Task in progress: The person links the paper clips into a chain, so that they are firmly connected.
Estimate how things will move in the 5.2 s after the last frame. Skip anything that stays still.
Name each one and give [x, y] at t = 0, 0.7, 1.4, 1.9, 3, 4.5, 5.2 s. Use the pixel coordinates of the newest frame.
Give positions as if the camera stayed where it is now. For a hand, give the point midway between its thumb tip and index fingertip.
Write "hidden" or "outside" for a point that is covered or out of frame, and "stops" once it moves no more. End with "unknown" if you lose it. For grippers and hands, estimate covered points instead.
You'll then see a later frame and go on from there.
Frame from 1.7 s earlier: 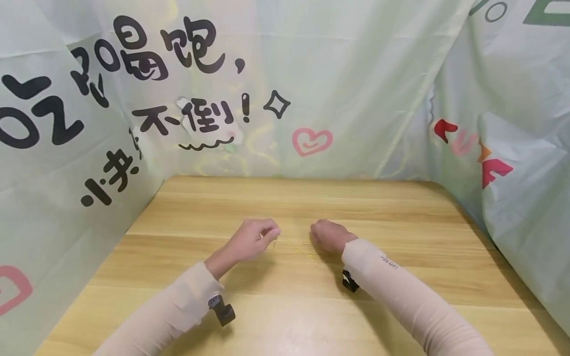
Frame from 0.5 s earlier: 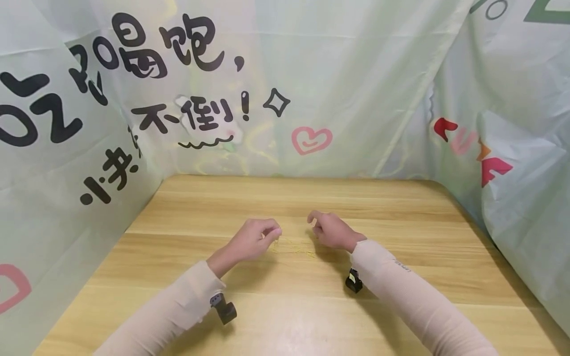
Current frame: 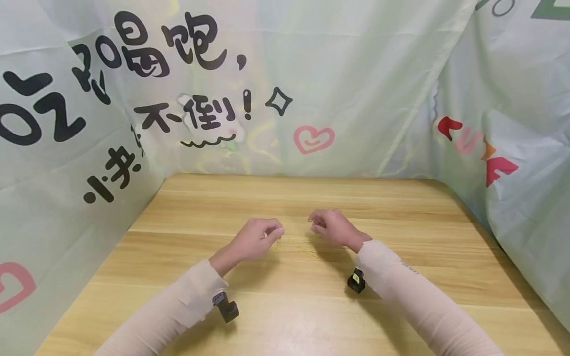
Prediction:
yellow paper clip chain: [279, 240] [282, 239] [282, 236] [284, 237] [288, 236] [287, 229] [281, 241]
yellow paper clip: [311, 227] [301, 223] [297, 224] [294, 226] [295, 224] [288, 219] hidden
right hand: [315, 226] [306, 222] [300, 227] [297, 227] [298, 227] [293, 221] [303, 221]

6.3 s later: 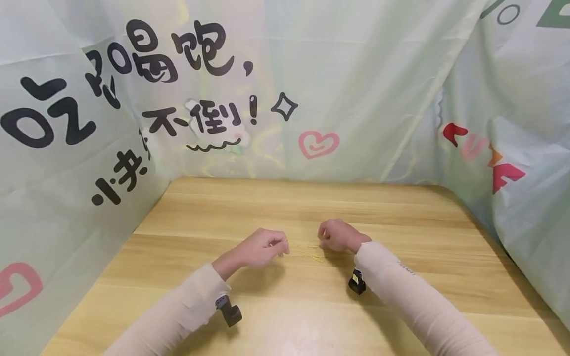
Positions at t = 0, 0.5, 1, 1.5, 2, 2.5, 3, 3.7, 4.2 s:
yellow paper clip chain: [285, 254] [285, 255] [287, 255] [285, 254] [289, 241] [290, 237] stops
yellow paper clip: hidden hidden hidden [313, 233] [311, 230] [305, 228] [301, 228] [299, 230] [303, 225]
left hand: [291, 252] [286, 254] [288, 253] [291, 247] [290, 243] [293, 242] stops
right hand: [325, 244] [329, 244] [332, 244] [316, 235] [314, 233] [308, 230] [304, 229] [301, 231] [310, 229]

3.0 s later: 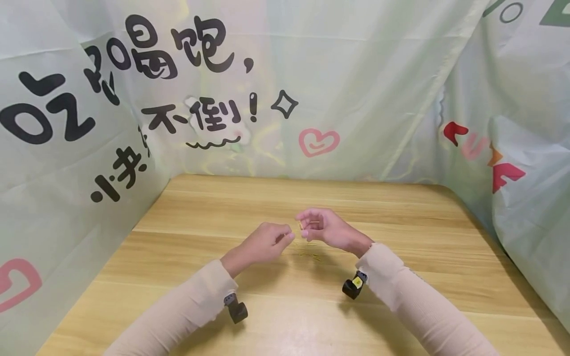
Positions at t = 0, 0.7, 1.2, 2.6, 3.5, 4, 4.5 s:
yellow paper clip chain: [293, 236] [292, 232] [291, 234] [295, 236] [282, 235] [282, 244] [285, 244]
right hand: [303, 227] [300, 230] [310, 228] [301, 218] [312, 254] [308, 251] [316, 250]

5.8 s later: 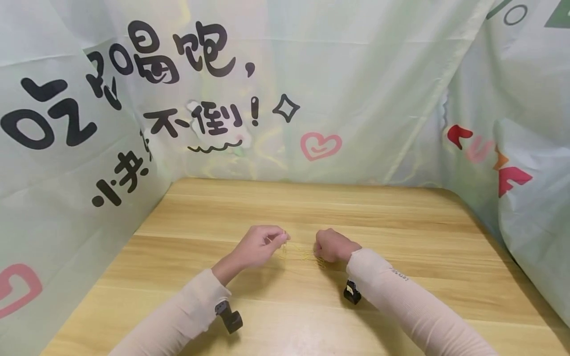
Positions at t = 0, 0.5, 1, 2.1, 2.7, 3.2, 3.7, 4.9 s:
yellow paper clip chain: [284, 248] [285, 247] [285, 245] [287, 247] [291, 245] [293, 244] stops
yellow paper clip: hidden hidden [310, 230] [306, 225] [302, 226] [300, 226] stops
right hand: [327, 254] [323, 249] [313, 231] [311, 224] [308, 224] stops

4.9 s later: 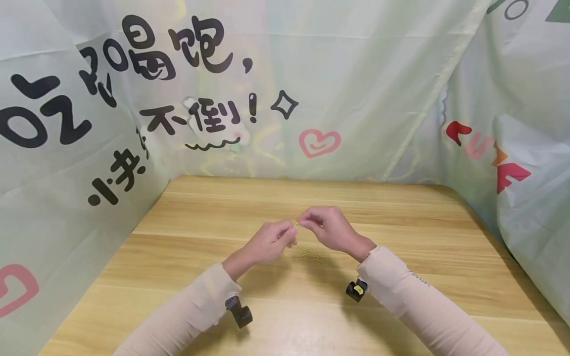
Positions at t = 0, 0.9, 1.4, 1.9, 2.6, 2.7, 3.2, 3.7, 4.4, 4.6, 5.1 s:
right hand: [305, 225] [304, 229] [307, 228] [306, 225] [307, 226] [307, 224] [303, 217] [298, 220] [303, 219] [308, 220] [313, 233]

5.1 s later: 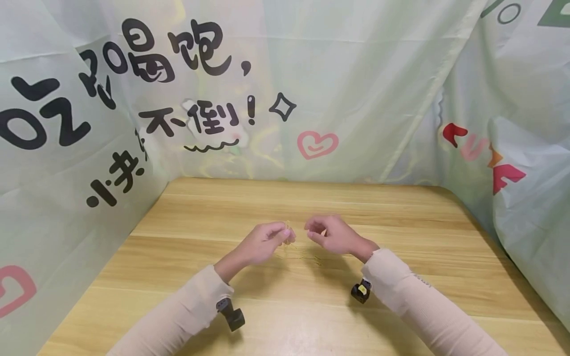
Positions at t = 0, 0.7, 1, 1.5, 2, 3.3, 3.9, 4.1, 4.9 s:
yellow paper clip: hidden hidden hidden hidden [317, 246] [313, 219] [309, 217] [309, 218] [304, 219]
right hand: [311, 234] [319, 259] [320, 261] [330, 256] [321, 241] [318, 222] [313, 219] [313, 218] [306, 221]

